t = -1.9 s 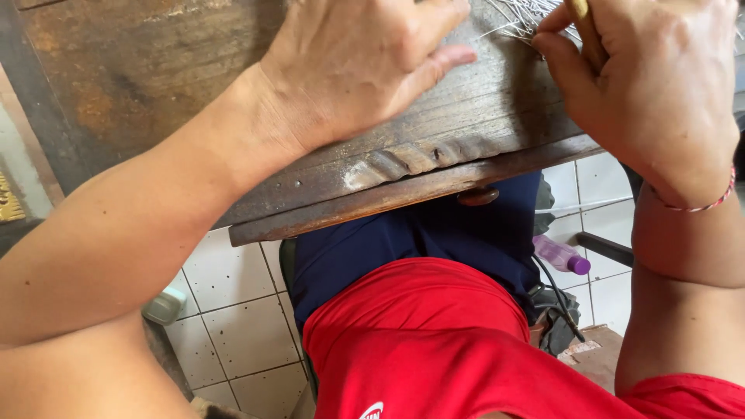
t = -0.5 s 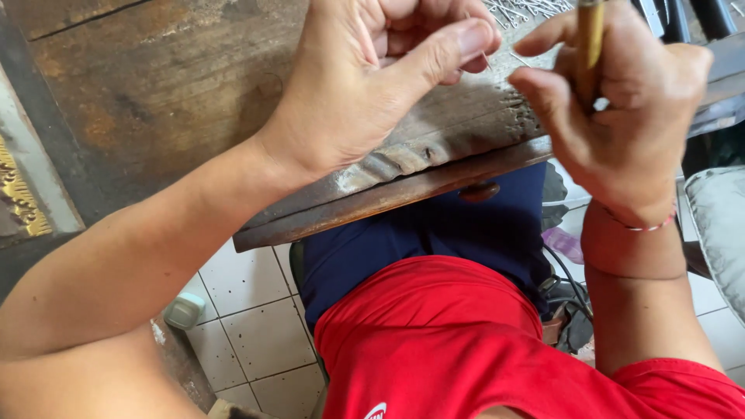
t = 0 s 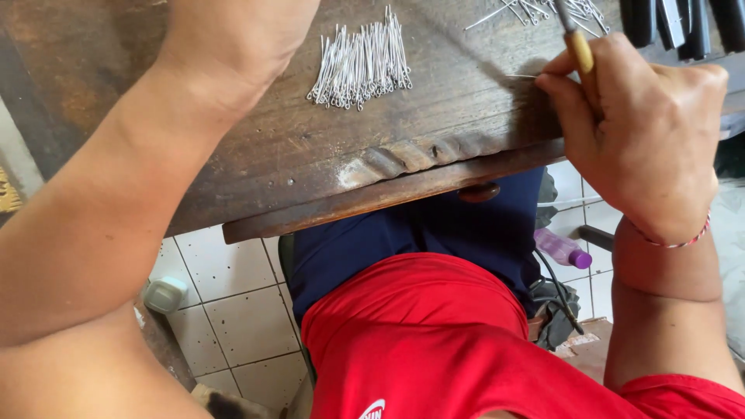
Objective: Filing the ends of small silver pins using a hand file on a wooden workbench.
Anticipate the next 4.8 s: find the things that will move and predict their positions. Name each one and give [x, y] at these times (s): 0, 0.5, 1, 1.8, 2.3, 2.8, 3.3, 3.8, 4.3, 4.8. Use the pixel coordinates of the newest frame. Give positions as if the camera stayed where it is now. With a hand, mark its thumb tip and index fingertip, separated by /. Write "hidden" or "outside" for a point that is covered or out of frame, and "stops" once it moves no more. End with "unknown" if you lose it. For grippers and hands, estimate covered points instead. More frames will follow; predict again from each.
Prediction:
hand file with wooden handle: [580, 51] [530, 13] [570, 44] [618, 7] outside [562, 25] [568, 16] [602, 1] outside outside
small bunch of silver eye pins: hidden hidden hidden [493, 51] [486, 30] [481, 54] [489, 56] [491, 31] [492, 52] [498, 41]
left hand: outside [295, 15]/[315, 25] [320, 51]/[337, 62] [504, 28]/[499, 31] [496, 8]/[495, 15] [508, 23]/[492, 45] [508, 42]/[506, 41] [501, 38]/[497, 43] [492, 55]/[500, 53] [504, 50]/[501, 46]
right hand: [544, 67]/[571, 73] [511, 37]/[531, 37] [530, 60]/[544, 62] [559, 36]/[571, 57] [482, 33]/[526, 40] [458, 88]/outside [457, 74]/[509, 11] [513, 37]/[518, 5] [507, 33]/[519, 45] [513, 26]/[518, 39]

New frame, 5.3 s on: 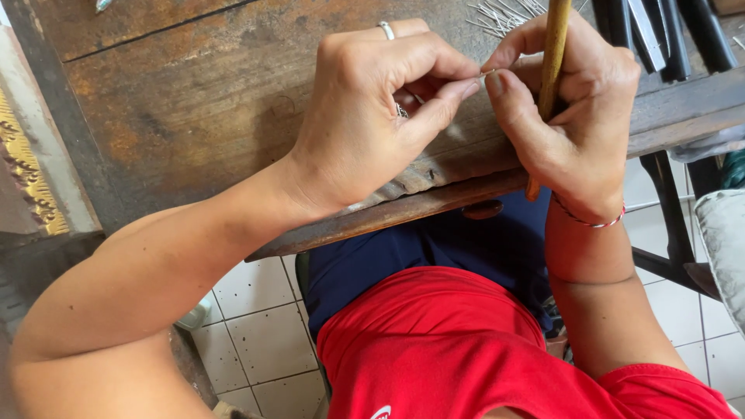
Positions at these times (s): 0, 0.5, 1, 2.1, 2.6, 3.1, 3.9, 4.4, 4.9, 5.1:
hand file with wooden handle: [559, 17] [561, 19] [560, 23] [481, 62] [476, 67] [477, 66] [475, 64] [527, 133] [481, 180] [460, 202]
small bunch of silver eye pins: [478, 76] [480, 75] [465, 62] [415, 17] [413, 22] [416, 20] [415, 17] [381, 141] [359, 224] [355, 212]
left hand: [475, 79]/[475, 90] [479, 81]/[474, 91] [470, 62]/[463, 78] [425, 12]/[423, 16] stops
right hand: [494, 70]/[503, 72] [493, 65]/[499, 71] [490, 71]/[481, 51] [490, 77]/[474, 21] [483, 82]/[466, 30] [484, 83]/[468, 29] [481, 82]/[467, 30] [518, 97]/[526, 126] unknown

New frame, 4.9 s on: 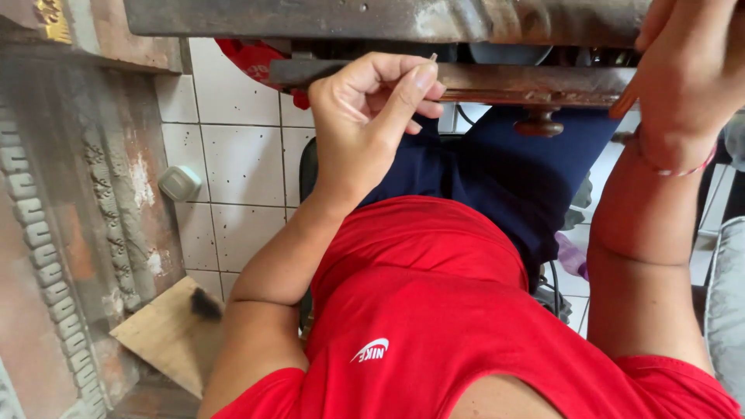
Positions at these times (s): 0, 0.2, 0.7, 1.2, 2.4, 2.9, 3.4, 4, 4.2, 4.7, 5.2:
hand file with wooden handle: [591, 56] [562, 68] [497, 116] [471, 59] [532, 214] [537, 96] [515, 95] [489, 133] [482, 135] [494, 116] [461, 84]
small bunch of silver eye pins: [431, 61] [429, 47] [429, 48] [431, 45] [468, 242] [474, 131] [450, 100] [444, 97] [440, 96] [433, 53] [432, 51]
left hand: [423, 71]/[432, 76] [428, 57]/[436, 62] [428, 56]/[435, 67] [429, 57]/[434, 66] [467, 244]/[467, 244] [475, 143]/[474, 122] [443, 108]/[447, 112] [438, 105]/[438, 108] [435, 102]/[435, 106] [428, 61]/[434, 69] [429, 60]/[434, 66]

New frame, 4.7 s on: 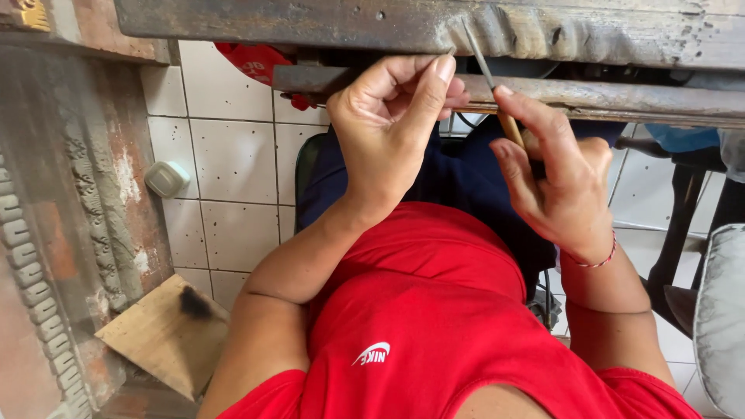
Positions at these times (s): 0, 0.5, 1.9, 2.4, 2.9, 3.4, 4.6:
hand file with wooden handle: [508, 121] [476, 87] [513, 127] [503, 102] [495, 116] outside outside
small bunch of silver eye pins: [451, 55] [450, 52] [446, 41] [443, 39] [451, 34] outside hidden
left hand: [445, 63]/[450, 71] [447, 62]/[451, 68] [442, 48]/[446, 55] [442, 51]/[444, 48] [451, 45]/[450, 46] outside outside
right hand: [502, 138]/[508, 94] [484, 105]/[472, 65] [510, 140]/[508, 98] [505, 120]/[496, 72] [505, 134]/[487, 83] [702, 21]/[726, 12] outside

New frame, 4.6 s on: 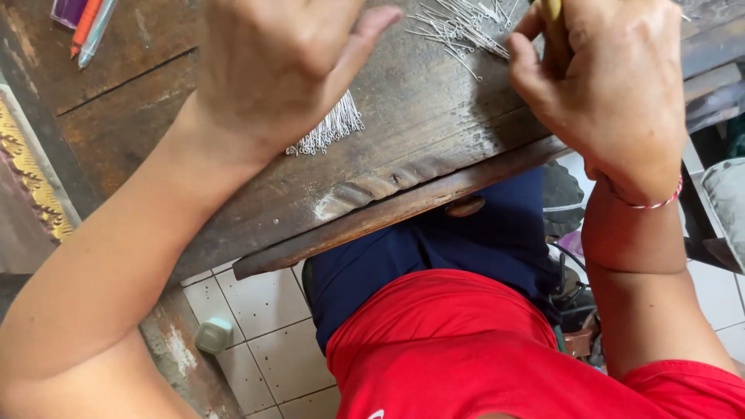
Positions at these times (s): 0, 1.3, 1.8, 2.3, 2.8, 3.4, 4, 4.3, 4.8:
hand file with wooden handle: [553, 9] [483, 51] [506, 46] [558, 37] [545, 22] [472, 20] [457, 57] [637, 25] [515, 45]
small bunch of silver eye pins: hidden [415, 87] [391, 69] [360, 45] [385, 73] [390, 73] [399, 95] [349, 51] [365, 54]
left hand: [389, 20]/[350, 14] [423, 65]/[424, 68] [402, 49]/[402, 47] [369, 21]/[362, 29] [395, 51]/[391, 47] [395, 55]/[400, 45] [409, 75]/[415, 76] [359, 17]/[365, 22] [374, 30]/[371, 27]
right hand: [519, 43]/[537, 53] [411, 121]/[444, 30] [442, 101]/[462, 19] [520, 65]/[544, 60] [494, 28]/[500, 51] [425, 60]/[440, 78] [390, 118]/[417, 54] [536, 47]/[556, 29] [487, 76]/[500, 69]

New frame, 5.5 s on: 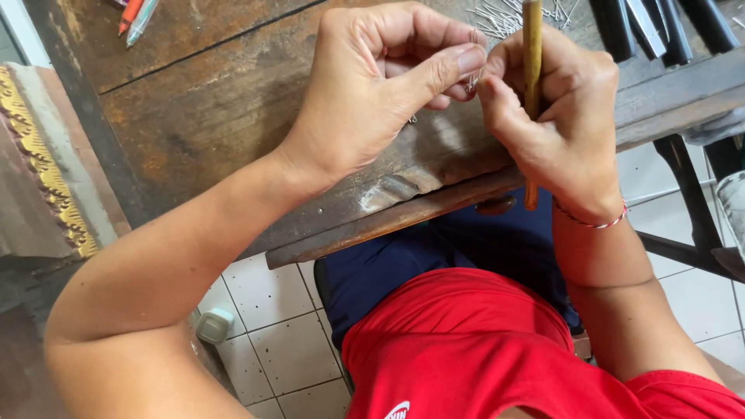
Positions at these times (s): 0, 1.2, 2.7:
hand file with wooden handle: [532, 26] [555, 66] [592, 42]
small bunch of silver eye pins: [473, 73] [478, 60] [507, 85]
left hand: [482, 59]/[483, 44] [485, 48]/[481, 41] [517, 70]/[523, 60]
right hand: [487, 71]/[498, 87] [468, 80]/[494, 80] [507, 83]/[515, 99]

